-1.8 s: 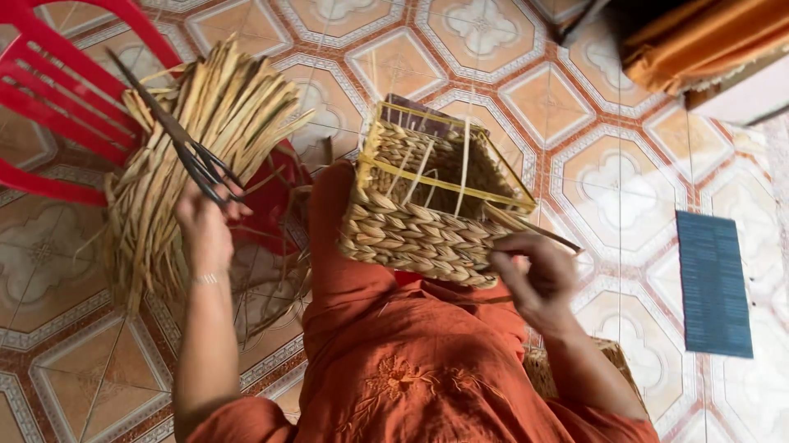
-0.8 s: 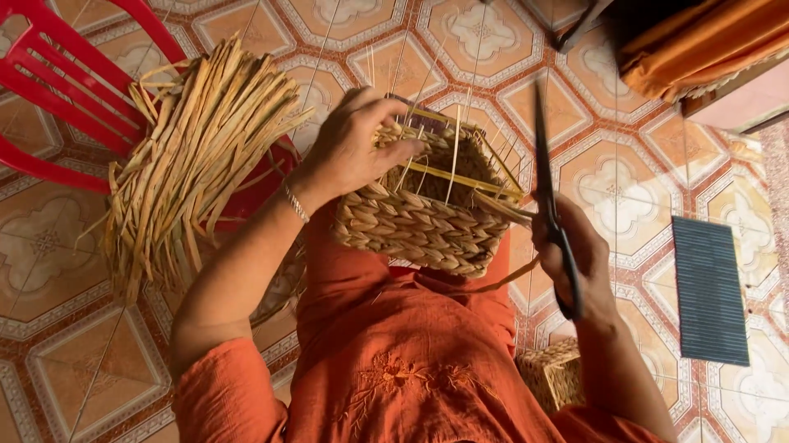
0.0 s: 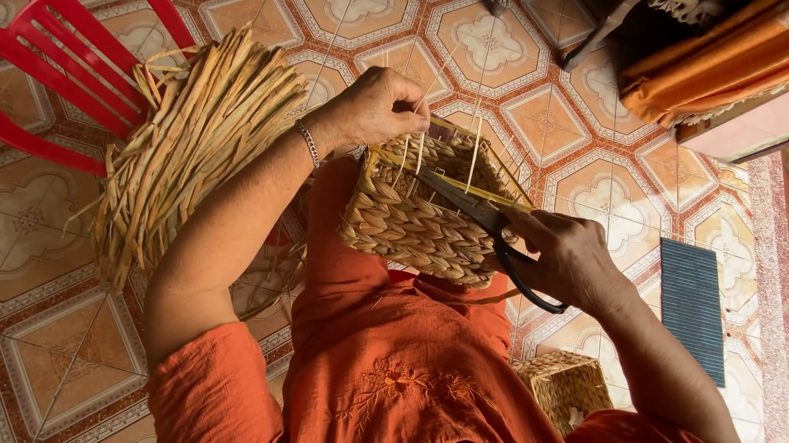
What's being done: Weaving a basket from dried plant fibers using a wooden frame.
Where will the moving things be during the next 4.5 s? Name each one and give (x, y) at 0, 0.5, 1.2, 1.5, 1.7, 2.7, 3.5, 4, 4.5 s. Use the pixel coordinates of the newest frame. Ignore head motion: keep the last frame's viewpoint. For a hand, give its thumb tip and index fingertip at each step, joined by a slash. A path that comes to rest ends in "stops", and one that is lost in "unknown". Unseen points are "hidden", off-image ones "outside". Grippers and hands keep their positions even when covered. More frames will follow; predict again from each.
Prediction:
black metal scissors: (491, 221) (476, 218) (493, 227) (479, 217) (474, 221) (475, 197) (529, 270) (515, 264) (505, 262)
thin pale stick offcuts: hidden hidden hidden hidden hidden (432, 100) (482, 162) (484, 154) (472, 158)
left hand: (427, 125)/(417, 126) (435, 136)/(430, 136) (428, 136)/(422, 136) (442, 143)/(435, 143) (430, 134)/(427, 133) (442, 97)/(430, 99) (474, 177)/(461, 173) (479, 164)/(467, 167) (448, 178)/(443, 164)
right hand: (496, 254)/(503, 217) (480, 244)/(490, 211) (495, 243)/(514, 232) (476, 248)/(495, 219) (476, 248)/(495, 229) (483, 215)/(488, 194) (518, 311)/(534, 267) (506, 283)/(522, 272) (498, 299)/(516, 260)

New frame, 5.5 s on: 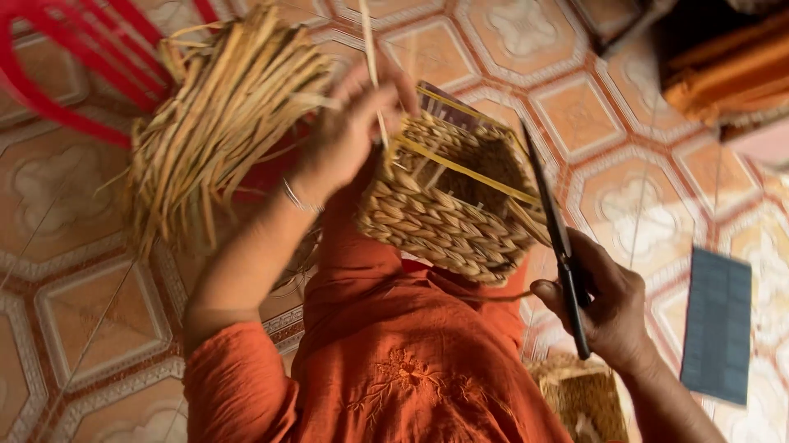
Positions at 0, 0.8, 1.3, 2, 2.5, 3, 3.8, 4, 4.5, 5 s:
black metal scissors: (558, 244) (175, 123) (140, 98) (167, 87) stops
partly woven basket on yellow frame: (454, 187) (454, 187) (438, 181) (437, 179) (424, 162) (424, 162) (424, 162) (424, 162) (424, 162) (422, 170)
long dried fiber strand: hidden hidden hidden hidden (364, 166) (445, 242) (400, 195) (403, 200) (416, 188) (334, 182)
left hand: (395, 88)/(406, 95) (231, 133)/(233, 140) (180, 114)/(176, 112) (304, 131)/(270, 125) (323, 153)/(330, 155) (425, 247)/(428, 238) (385, 202)/(395, 187) (387, 206)/(395, 193) (409, 192)/(417, 178) (412, 185)/(420, 176)
right hand: (529, 288)/(551, 237) (278, 223)/(258, 187) (321, 261)/(319, 243) (326, 239)/(326, 224) (422, 196)/(437, 154) (454, 256)/(453, 231) (454, 273)/(463, 264) (420, 276)/(422, 267) (547, 244)/(541, 251) (472, 176)/(459, 179)

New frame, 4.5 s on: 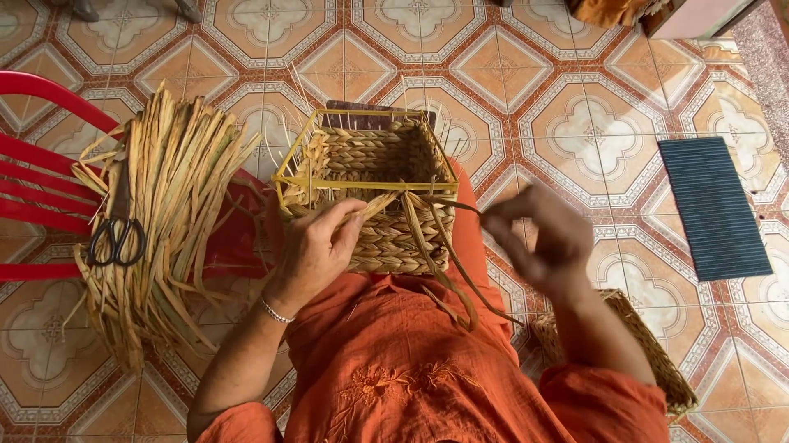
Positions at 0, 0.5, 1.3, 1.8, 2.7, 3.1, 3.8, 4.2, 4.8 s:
long dried fiber strand: (364, 212) (291, 237) (301, 235) (279, 243) (391, 204) (449, 213) (577, 232) (586, 240) (437, 249)
left hand: (359, 217)/(361, 203) (364, 209)/(367, 198) (373, 205)/(376, 193) (371, 202)/(371, 188) (366, 206)/(351, 211) (371, 212)/(364, 201) (362, 200)/(358, 193) (361, 223)/(376, 193) (440, 318)/(443, 294)
right hand: (492, 215)/(491, 222) (412, 179)/(406, 185) (417, 201)/(420, 199) (448, 213)/(461, 207) (517, 227)/(515, 228) (596, 229)/(590, 226) unknown

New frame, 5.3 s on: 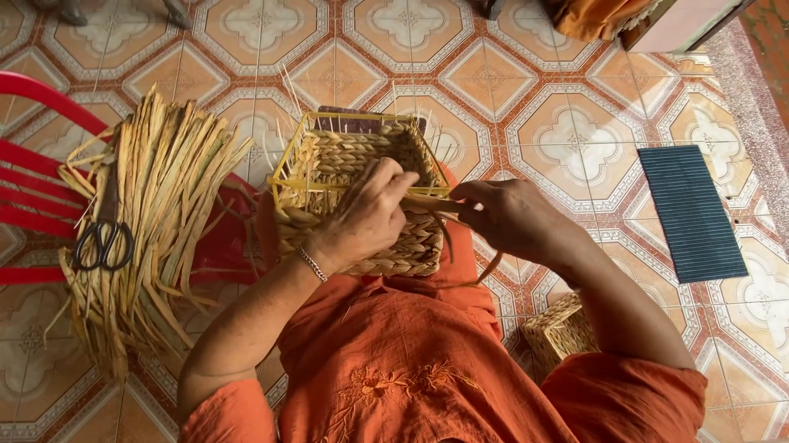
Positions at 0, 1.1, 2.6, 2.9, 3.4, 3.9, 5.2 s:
long dried fiber strand: (438, 206) (429, 220) (442, 235) (496, 236) (549, 236) (456, 193) (437, 234)
left hand: (393, 200)/(411, 177) (414, 210)/(410, 211) (423, 186)/(410, 192) (413, 197)/(403, 193) (418, 194)/(413, 195) (425, 213)/(415, 203) (413, 208)/(428, 208)
right hand: (458, 215)/(453, 206) (438, 210)/(454, 206) (454, 240)/(454, 240) (494, 253)/(492, 236) (545, 246)/(545, 235) (444, 237)/(447, 227) (418, 226)/(430, 207)

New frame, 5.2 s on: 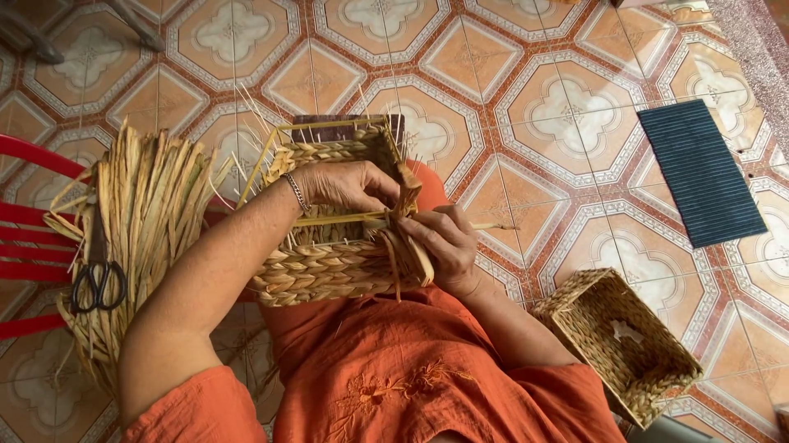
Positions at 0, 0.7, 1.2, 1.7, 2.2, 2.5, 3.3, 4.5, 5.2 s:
long dried fiber strand: (417, 240) (413, 229) (416, 222) (401, 216) (369, 181) (382, 200) hidden hidden hidden
left hand: (390, 217)/(406, 213) (390, 206)/(392, 207) (385, 213)/(404, 204) (370, 196)/(383, 192) (342, 163)/(336, 168) (371, 205)/(389, 199) (401, 196)/(383, 197) (404, 208)/(408, 188) (400, 227)/(410, 188)
right hand: (395, 235)/(404, 216) (403, 249)/(413, 215) (403, 233)/(409, 212) (405, 238)/(416, 210) (400, 232)/(404, 217) (395, 235)/(398, 217) (427, 227)/(426, 216) (411, 222)/(412, 206) (413, 223)/(416, 206)

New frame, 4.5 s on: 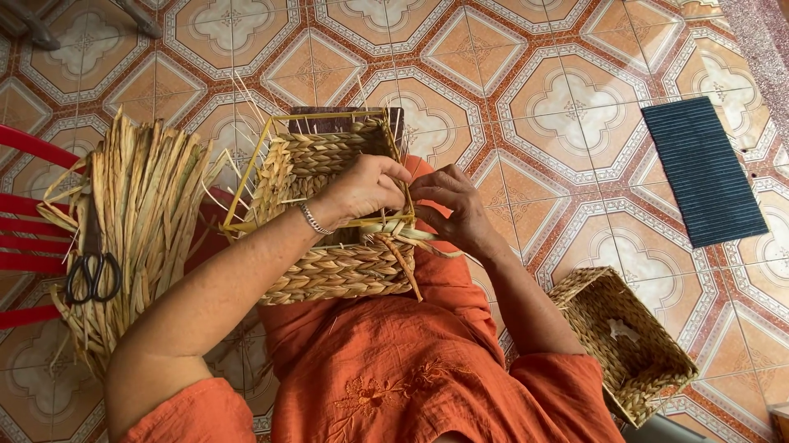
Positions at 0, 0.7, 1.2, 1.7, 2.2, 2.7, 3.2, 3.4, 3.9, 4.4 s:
long dried fiber strand: hidden hidden hidden hidden hidden (414, 173) (458, 191) (486, 183) (458, 207) (411, 225)
left hand: (403, 202)/(408, 181) (398, 221)/(409, 181) (401, 222)/(414, 180) (394, 209)/(404, 183) (393, 212)/(387, 212) (382, 221)/(380, 200) (376, 212)/(371, 200) (376, 210)/(371, 197) (381, 201)/(399, 184) (389, 219)/(388, 214)
right hand: (409, 216)/(411, 200) (411, 217)/(414, 201) (427, 218)/(430, 219) (415, 223)/(423, 206) (419, 223)/(429, 217) (427, 193)/(412, 169) (452, 216)/(458, 207) (471, 202)/(499, 197) (478, 205)/(480, 186) (408, 207)/(415, 202)

